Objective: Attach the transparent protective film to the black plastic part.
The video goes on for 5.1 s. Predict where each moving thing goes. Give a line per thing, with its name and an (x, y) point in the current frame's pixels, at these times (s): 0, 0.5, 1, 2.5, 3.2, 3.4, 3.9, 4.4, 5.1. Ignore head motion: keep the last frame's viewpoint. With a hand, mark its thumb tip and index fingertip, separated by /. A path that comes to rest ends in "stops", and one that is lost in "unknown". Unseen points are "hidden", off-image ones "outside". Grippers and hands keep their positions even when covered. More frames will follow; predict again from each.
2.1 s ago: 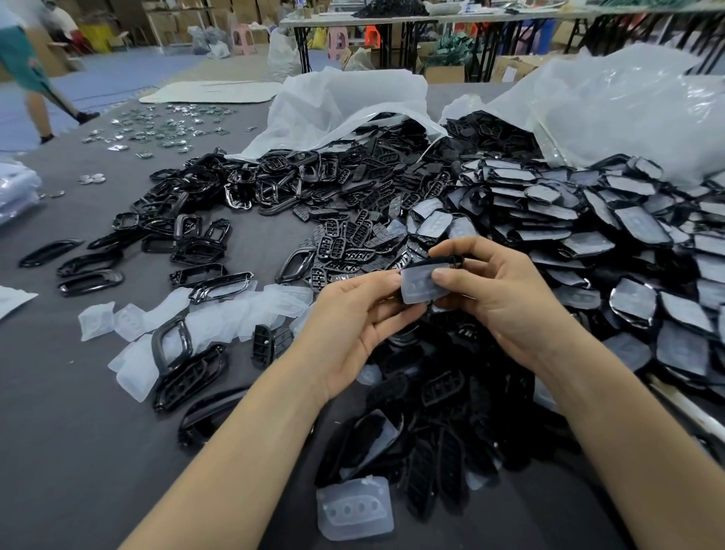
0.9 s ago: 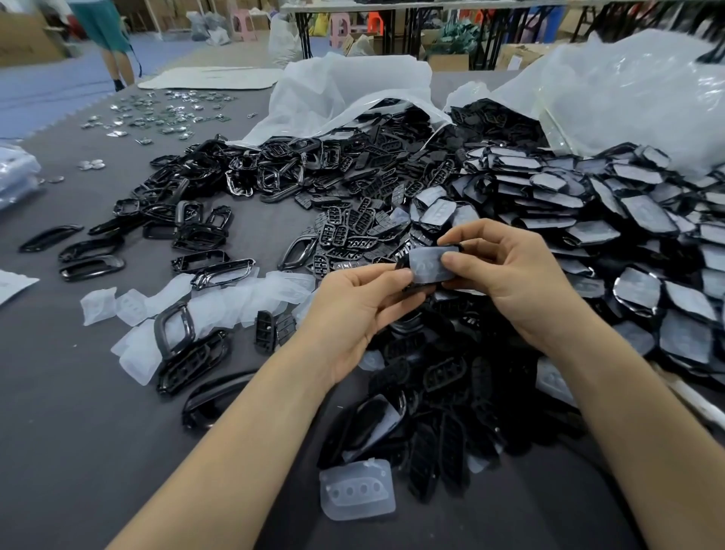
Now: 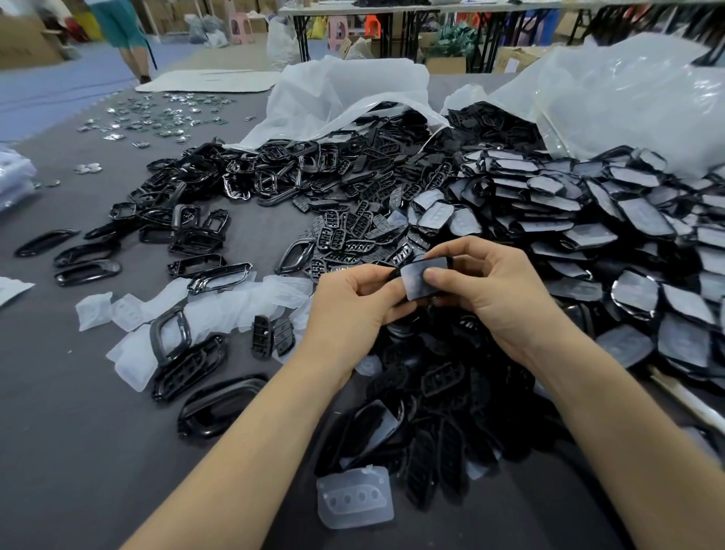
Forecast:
black key fob shell: (424, 273) (416, 276) (418, 280) (398, 280) (397, 280) (397, 280) (394, 278) (393, 281) (420, 266)
translucent protective film: (425, 278) (418, 278) (420, 282) (402, 281) (399, 282) (399, 282) (397, 279) (394, 283) (422, 269)
left hand: (415, 280)/(421, 275) (405, 278)/(417, 275) (404, 276)/(420, 276) (391, 272)/(389, 280) (387, 273)/(379, 283) (386, 269)/(380, 282) (376, 269)/(377, 280) (372, 276)/(377, 286) (407, 252)/(420, 269)
right hand: (423, 275)/(426, 259) (431, 259)/(425, 260) (433, 266)/(423, 268) (416, 262)/(412, 267) (410, 266)/(409, 268) (410, 265)/(409, 267) (411, 264)/(405, 269) (407, 267)/(403, 273) (435, 249)/(426, 250)

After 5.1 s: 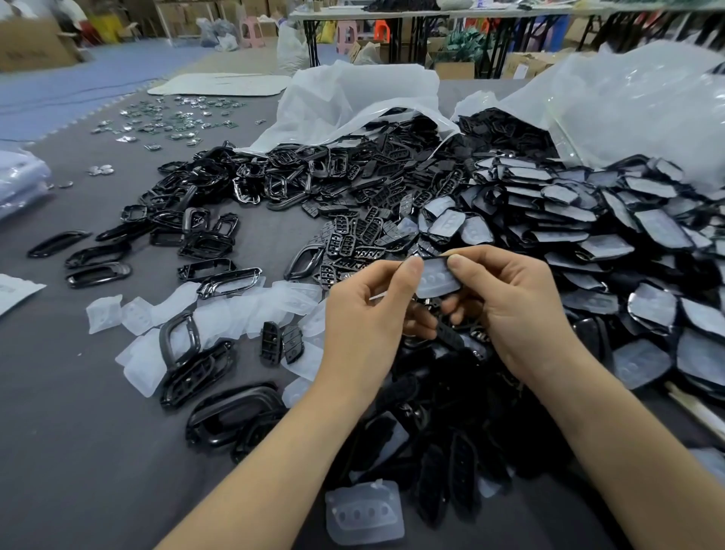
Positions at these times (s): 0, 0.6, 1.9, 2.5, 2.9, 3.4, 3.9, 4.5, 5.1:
black key fob shell: (433, 276) (429, 279) (428, 279) (427, 276) (424, 274) (430, 273) (453, 293) (431, 264) (429, 266)
translucent protective film: (435, 278) (432, 281) (430, 282) (431, 278) (426, 276) (433, 275) (456, 291) hidden hidden
left hand: (420, 261)/(433, 278) (421, 274)/(427, 284) (409, 270)/(424, 282) (423, 273)/(431, 270) (409, 264)/(425, 270) (425, 281)/(430, 256) (432, 303)/(449, 274) (404, 256)/(434, 261) (400, 253)/(427, 264)
right hand: (448, 258)/(439, 259) (447, 260)/(440, 263) (444, 261)/(437, 265) (448, 254)/(439, 256) (446, 261)/(429, 251) (448, 258)/(442, 251) (454, 281)/(451, 274) (462, 258)/(436, 254) (460, 257)/(442, 263)

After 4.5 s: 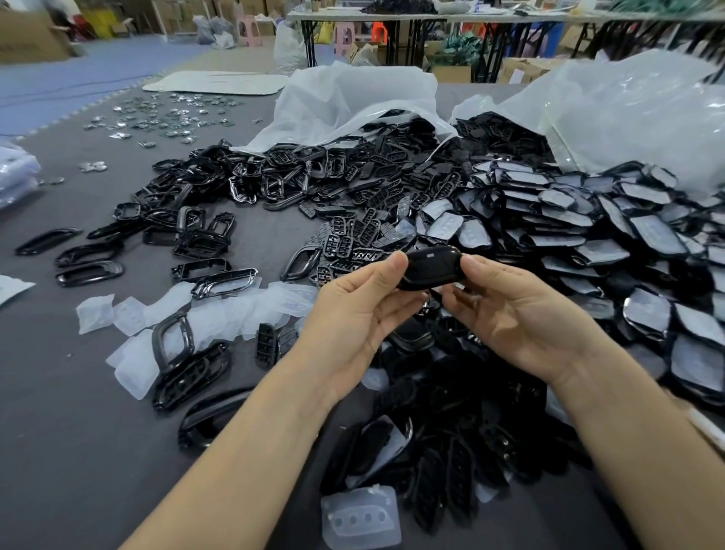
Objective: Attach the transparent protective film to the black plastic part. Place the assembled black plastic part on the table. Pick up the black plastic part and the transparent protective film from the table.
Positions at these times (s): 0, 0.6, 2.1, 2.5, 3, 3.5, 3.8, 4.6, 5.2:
black key fob shell: (431, 268) (428, 269) (531, 339) (713, 300) hidden hidden hidden hidden hidden
translucent protective film: hidden hidden (536, 337) (716, 295) hidden hidden hidden hidden hidden
glossy black key fob frame: (300, 263) (300, 263) (300, 263) (300, 263) (300, 263) (300, 263) (300, 263) (320, 288) (344, 238)
black button pad: hidden hidden hidden hidden hidden hidden hidden (418, 268) (401, 257)
left hand: (403, 259)/(433, 264) (399, 256)/(426, 267) (517, 377)/(538, 331) (427, 294)/(446, 241) (357, 295)/(356, 286) (344, 283)/(352, 281) (331, 273)/(338, 275) (309, 291)/(325, 279) (320, 250)/(320, 251)
right hand: (461, 261)/(435, 257) (459, 261)/(441, 266) (534, 320)/(537, 310) outside (610, 226)/(602, 226) (359, 254)/(351, 245) (371, 228)/(369, 227) (414, 273)/(413, 262) (404, 267)/(403, 243)

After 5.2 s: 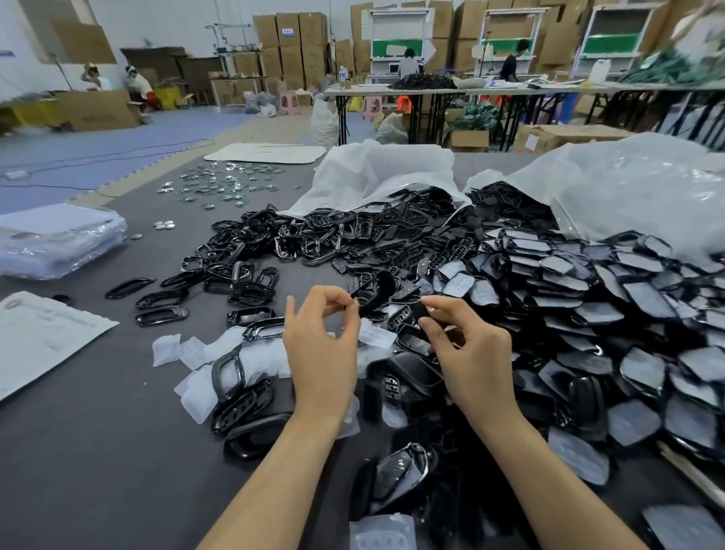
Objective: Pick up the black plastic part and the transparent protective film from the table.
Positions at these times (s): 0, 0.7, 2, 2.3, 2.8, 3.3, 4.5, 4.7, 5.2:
glossy black key fob frame: (372, 294) (406, 316) (406, 328) (411, 330) (406, 329) (407, 330) (408, 332) (406, 326) (424, 331)
black button pad: (418, 311) (433, 311) (423, 316) (423, 315) (416, 313) (415, 318) (416, 324) (435, 314) (424, 328)
left hand: (352, 303)/(353, 304) (393, 319)/(388, 307) (398, 319)/(408, 297) (402, 318)/(413, 300) (403, 318)/(413, 298) (403, 318)/(413, 300) (404, 321)/(415, 307) (401, 321)/(410, 296) (417, 329)/(430, 295)
right hand: (421, 319)/(420, 300) (441, 313)/(443, 296) (432, 320)/(435, 308) (433, 317)/(439, 310) (410, 333)/(420, 305) (416, 324)/(414, 324) (419, 321)/(417, 325) (439, 314)/(443, 315) (435, 324)/(422, 322)

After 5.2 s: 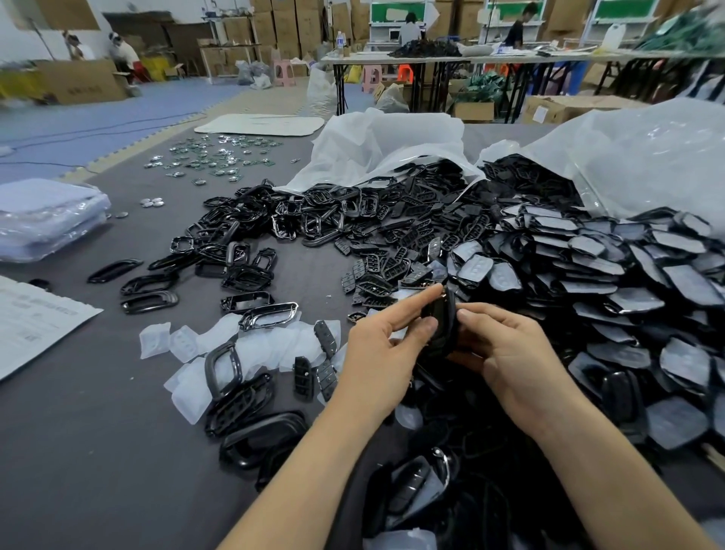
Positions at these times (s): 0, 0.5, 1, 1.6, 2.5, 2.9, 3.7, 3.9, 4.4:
glossy black key fob frame: (439, 321) (440, 316) (443, 309) (448, 328) (331, 286) (373, 306) (374, 298) (377, 299) (386, 308)
black button pad: (442, 319) (440, 313) (444, 304) (395, 297) (333, 287) (372, 306) (374, 298) (377, 299) (385, 307)
translucent protective film: hidden hidden hidden hidden (376, 346) (430, 325) (420, 317) (439, 308) (456, 303)
translucent protective film: hidden hidden hidden hidden (361, 356) (415, 346) (402, 362) (406, 366) (406, 366)
left hand: (433, 319)/(449, 282) (435, 320)/(436, 288) (430, 310)/(437, 308) (444, 336)/(447, 323) (331, 287)/(313, 281) (369, 306)/(366, 299) (370, 298)/(369, 291) (372, 301)/(365, 292) (385, 308)/(377, 284)
right hand: (453, 314)/(439, 312) (447, 319)/(440, 311) (449, 311)/(439, 300) (470, 300)/(452, 340) (389, 353)/(391, 354) (448, 309)/(445, 330) (448, 297)/(437, 317) (457, 303)/(455, 311) (457, 302)/(462, 290)

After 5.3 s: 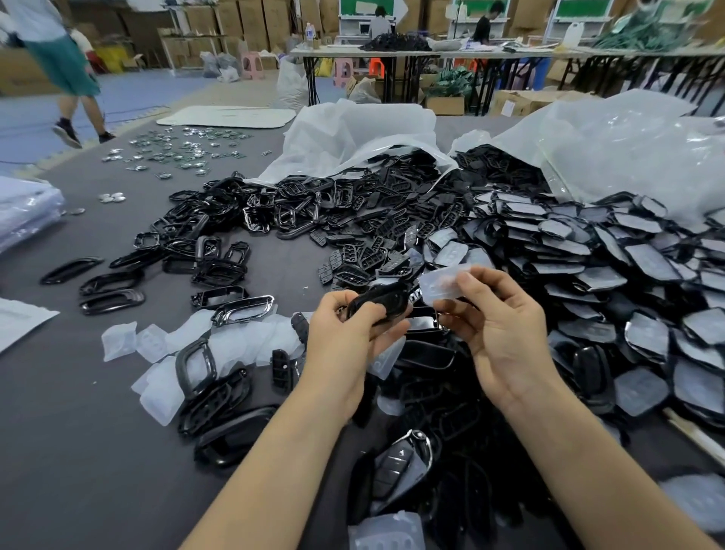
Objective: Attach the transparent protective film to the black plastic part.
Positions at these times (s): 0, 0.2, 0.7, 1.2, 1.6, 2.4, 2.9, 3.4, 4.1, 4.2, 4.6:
glossy black key fob frame: (379, 302) (377, 300) (396, 304) (405, 305) (409, 308) (414, 306) (412, 310) (412, 310) (403, 303) stops
translucent protective film: (443, 284) (437, 285) (410, 311) (418, 312) (419, 310) (415, 310) (414, 313) (415, 312) (405, 305) stops
left hand: (385, 304)/(368, 296) (383, 304)/(369, 296) (423, 305)/(396, 302) (430, 308)/(404, 307) (428, 310)/(419, 296) (406, 307)/(419, 298) (402, 301)/(419, 303) (400, 295)/(420, 301) (389, 289)/(410, 293) (388, 290)/(411, 293) (395, 292)/(413, 296)
right hand: (456, 275)/(464, 273) (447, 276)/(455, 275) (416, 296)/(422, 295) (423, 301)/(431, 301) (426, 305)/(437, 289) (425, 305)/(429, 293) (424, 307)/(428, 296) (423, 308)/(425, 302) (422, 300)/(425, 281) (421, 298)/(429, 286) (423, 297)/(422, 286)

